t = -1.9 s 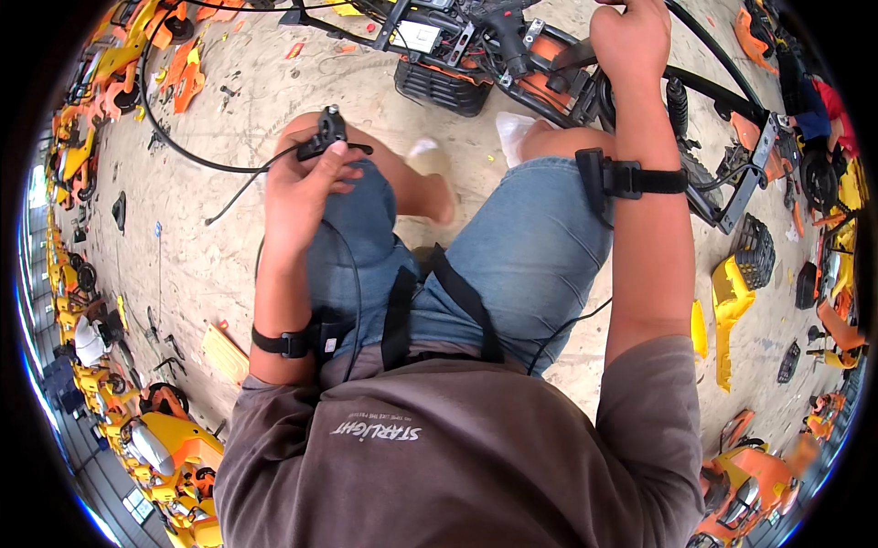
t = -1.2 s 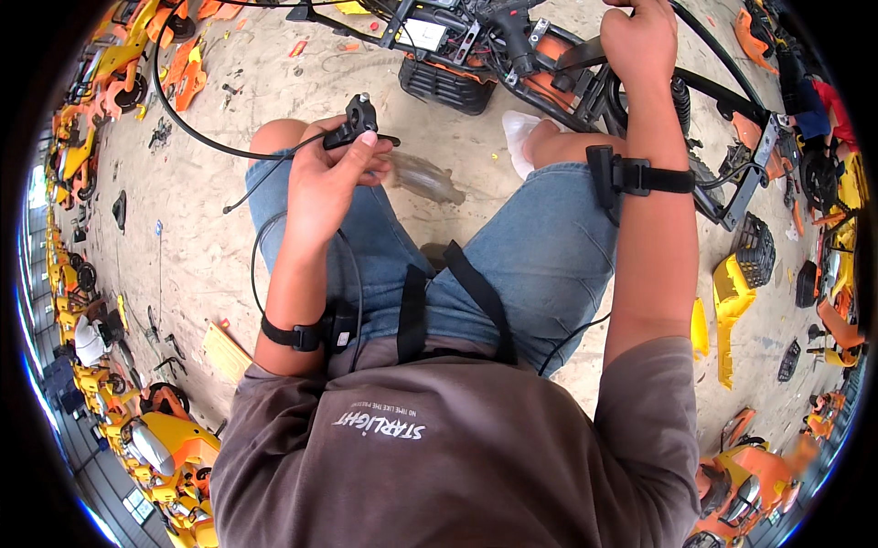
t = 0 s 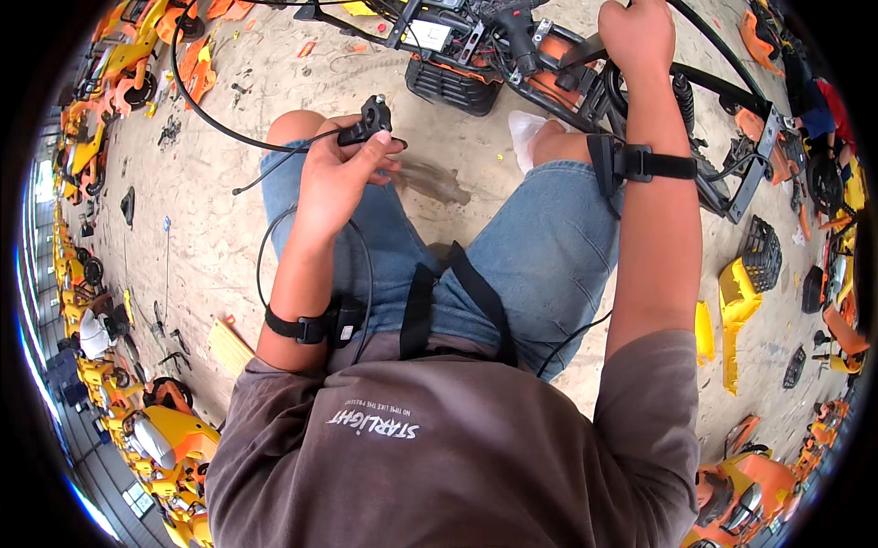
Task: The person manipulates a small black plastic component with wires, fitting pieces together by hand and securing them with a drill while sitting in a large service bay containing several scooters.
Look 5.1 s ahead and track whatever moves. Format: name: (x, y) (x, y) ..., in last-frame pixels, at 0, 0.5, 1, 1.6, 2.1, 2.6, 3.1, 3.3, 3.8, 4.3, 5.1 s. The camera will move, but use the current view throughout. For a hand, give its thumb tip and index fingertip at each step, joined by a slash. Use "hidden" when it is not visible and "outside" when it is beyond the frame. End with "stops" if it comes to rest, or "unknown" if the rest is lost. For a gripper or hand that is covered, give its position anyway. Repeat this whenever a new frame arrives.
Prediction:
black brake lever with cables: (372, 121) (340, 118) (360, 97) (329, 109) (312, 129) (313, 129) (332, 95) (339, 91) (351, 89) (364, 80) (377, 71)
small silver bolt: hidden hidden hidden hidden hidden hidden hidden (366, 53) (363, 95) (379, 86) (386, 79)
left hand: (386, 131)/(370, 127) (355, 127)/(335, 123) (367, 113)/(356, 100) (334, 128)/(318, 108) (319, 146)/(297, 117) (321, 147)/(302, 121) (335, 115)/(323, 90) (342, 114)/(330, 86) (351, 113)/(341, 85) (364, 105)/(351, 77) (374, 94)/(363, 70)
right hand: (624, 8)/outside (617, 9)/outside (527, 39)/(522, 25) (432, 162)/(435, 169) (481, 152)/(489, 148) (479, 148)/(485, 146) (394, 62)/(401, 62) (373, 53)/(374, 52) (369, 102)/(370, 86) (381, 94)/(386, 82) (391, 87)/(393, 74)

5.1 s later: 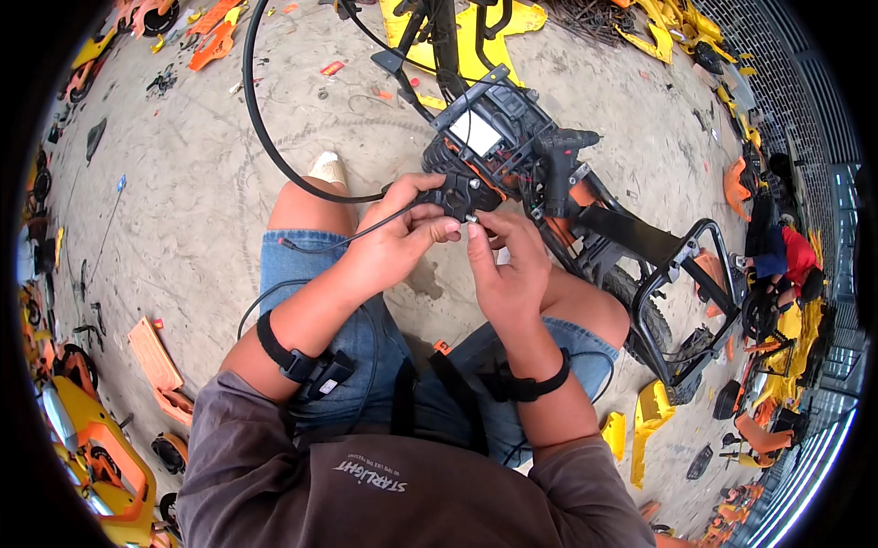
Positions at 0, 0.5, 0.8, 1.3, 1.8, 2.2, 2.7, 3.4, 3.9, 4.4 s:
black brake lever with cables: (458, 196) (460, 198) (460, 200) (459, 204) (452, 201) (452, 194) (425, 175) (384, 160) (346, 155) (358, 160)
small silver bolt: (472, 218) (469, 222) (468, 223) (467, 222) (465, 221) (466, 215) (442, 195) (400, 180) (359, 173) (369, 178)
black cordless drill: (562, 151) (562, 151) (562, 151) (562, 151) (562, 151) (563, 151) (563, 143) (577, 187) (567, 219) (508, 233)
left hand: (449, 223)/(441, 183) (452, 226)/(444, 186) (449, 229)/(442, 187) (445, 232)/(445, 191) (441, 229)/(439, 187) (441, 224)/(440, 186) (418, 200)/(417, 162) (384, 186)/(379, 152) (342, 180)/(339, 147) (348, 181)/(349, 150)
right hand: (473, 229)/(482, 217) (471, 231)/(479, 225) (469, 229)/(478, 229) (470, 225)/(479, 239) (551, 192)/(543, 209) (557, 178)/(568, 178) (555, 165)/(566, 172) (553, 216)/(547, 186) (537, 279)/(533, 220) (498, 292)/(491, 225)

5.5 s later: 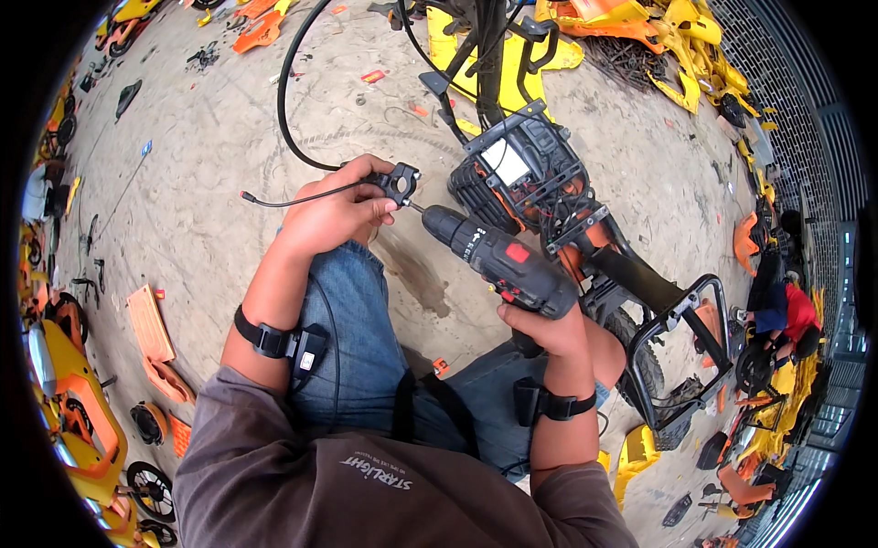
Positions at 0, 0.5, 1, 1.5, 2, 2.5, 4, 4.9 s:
black brake lever with cables: (398, 184) (392, 189) (385, 182) stops
small silver bolt: (407, 203) (399, 208) (389, 202) stops
black cordless drill: (508, 266) (491, 276) (502, 262) (497, 252) stops
left hand: (390, 203)/(390, 173) (385, 206)/(388, 178) (379, 204)/(382, 174) (378, 190)/(377, 169) (378, 187)/(379, 164) (378, 188)/(379, 165) (382, 203)/(376, 166) (385, 205)/(376, 167)
right hand: (500, 311)/(506, 272) (493, 310)/(495, 265) (491, 308)/(479, 255) (492, 299)/(474, 254) (480, 299)/(471, 262) (478, 303)/(468, 261) (476, 298)/(467, 262) (475, 299)/(467, 268)

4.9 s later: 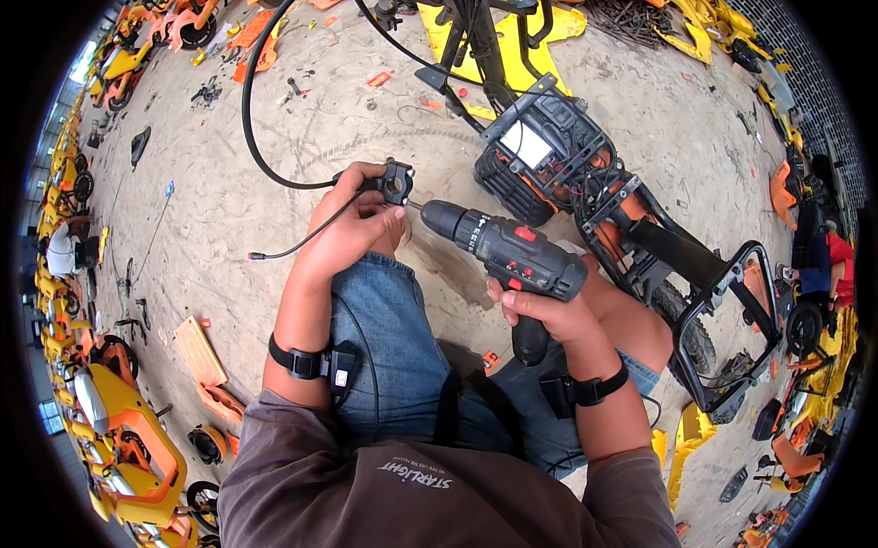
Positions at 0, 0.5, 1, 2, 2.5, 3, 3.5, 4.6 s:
black brake lever with cables: (394, 182) (395, 183) (395, 184) (396, 184) (397, 184) (402, 195) (417, 201) (392, 183)
black cordless drill: (519, 253) (518, 253) (518, 253) (517, 253) (517, 251) (497, 277) (499, 300) (541, 277)
left hand: (402, 212)/(387, 175) (403, 212)/(387, 175) (403, 214)/(387, 176) (403, 216)/(387, 177) (403, 214)/(388, 177) (405, 224)/(395, 188) (411, 195)/(406, 189) (383, 173)/(390, 175)
right hand: (506, 298)/(495, 266) (505, 297)/(496, 267) (505, 296)/(496, 265) (505, 297)/(494, 267) (506, 295)/(497, 264) (503, 321)/(496, 254) (534, 311)/(508, 257) (553, 301)/(559, 244)

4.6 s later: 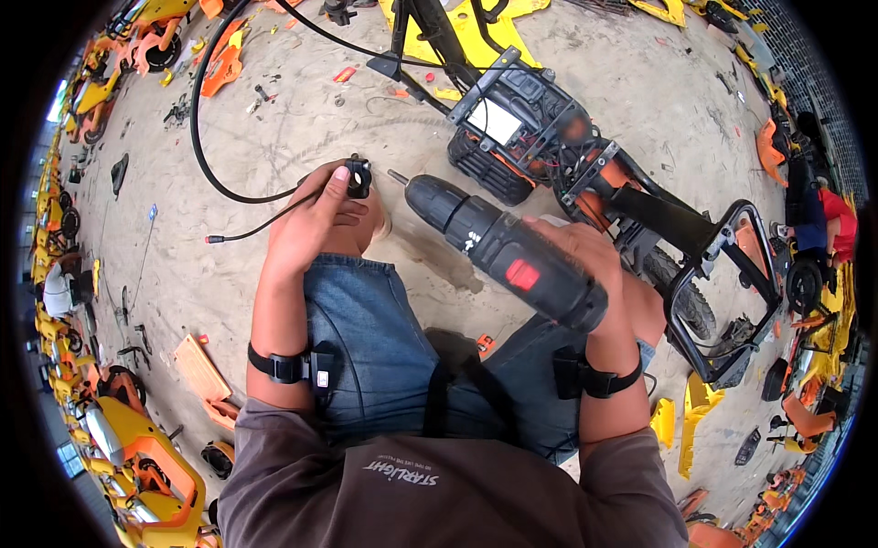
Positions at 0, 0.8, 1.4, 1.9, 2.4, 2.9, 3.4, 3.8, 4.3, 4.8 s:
black brake lever with cables: (355, 177) (370, 170) (347, 150) (329, 153) (335, 147) (328, 144) (332, 145) (332, 148) (355, 151) (333, 151)
black cordless drill: (513, 256) (508, 253) (384, 258) (353, 252) (351, 249) (351, 248) (354, 248) (357, 250) (377, 257) (468, 225)
left hand: (343, 168)/(353, 169) (349, 160)/(362, 164) (353, 172)/(360, 151) (316, 168)/(330, 171) (317, 170)/(336, 172) (317, 168)/(330, 164) (321, 171)/(336, 164) (325, 168)/(340, 160) (345, 194)/(342, 150) (322, 149)/(335, 151)
right hand: (529, 281)/(529, 220) (511, 296)/(517, 224) (480, 283)/(460, 216) (653, 483)/(636, 471) (631, 482)/(622, 468) (621, 483)/(615, 470) (609, 485)/(606, 471) (594, 473)/(591, 458) (447, 286)/(421, 225) (451, 286)/(447, 242)

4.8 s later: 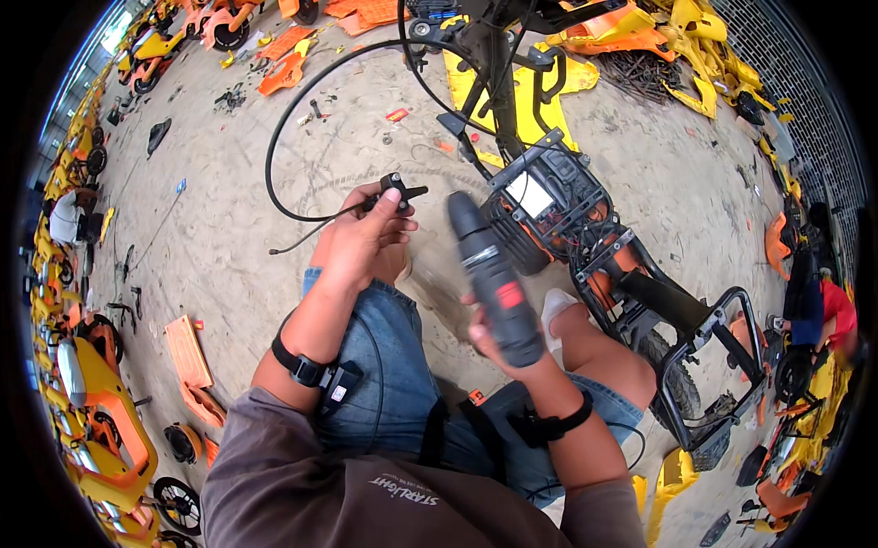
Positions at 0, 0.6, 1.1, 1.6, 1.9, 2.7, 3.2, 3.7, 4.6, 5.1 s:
black brake lever with cables: (392, 190) (405, 217) (403, 217) (399, 221) (401, 222) (406, 229) (400, 226) stops
small silver bolt: hidden (418, 214) (414, 216) (414, 221) (415, 223) (419, 232) (415, 230) stops
black cordless drill: (497, 284) (515, 291) (500, 299) (490, 302) (490, 302) (479, 314) (480, 304) (487, 300) (480, 300) (480, 298)
left hand: (386, 186)/(392, 190) (427, 225)/(413, 208) (423, 226)/(419, 209) (424, 236)/(421, 219) (424, 240)/(423, 220) (424, 247)/(425, 229) (419, 243)/(422, 224) (422, 241)/(423, 224) (416, 240)/(418, 224) (416, 236)/(416, 222)
right hand: (471, 334)/(475, 295) (499, 342)/(495, 295) (490, 346)/(485, 318) (483, 350)/(481, 318) (481, 348)/(479, 318) (498, 343)/(494, 282) (486, 339)/(490, 285) (490, 337)/(491, 295) (478, 339)/(481, 301) (476, 337)/(479, 297)

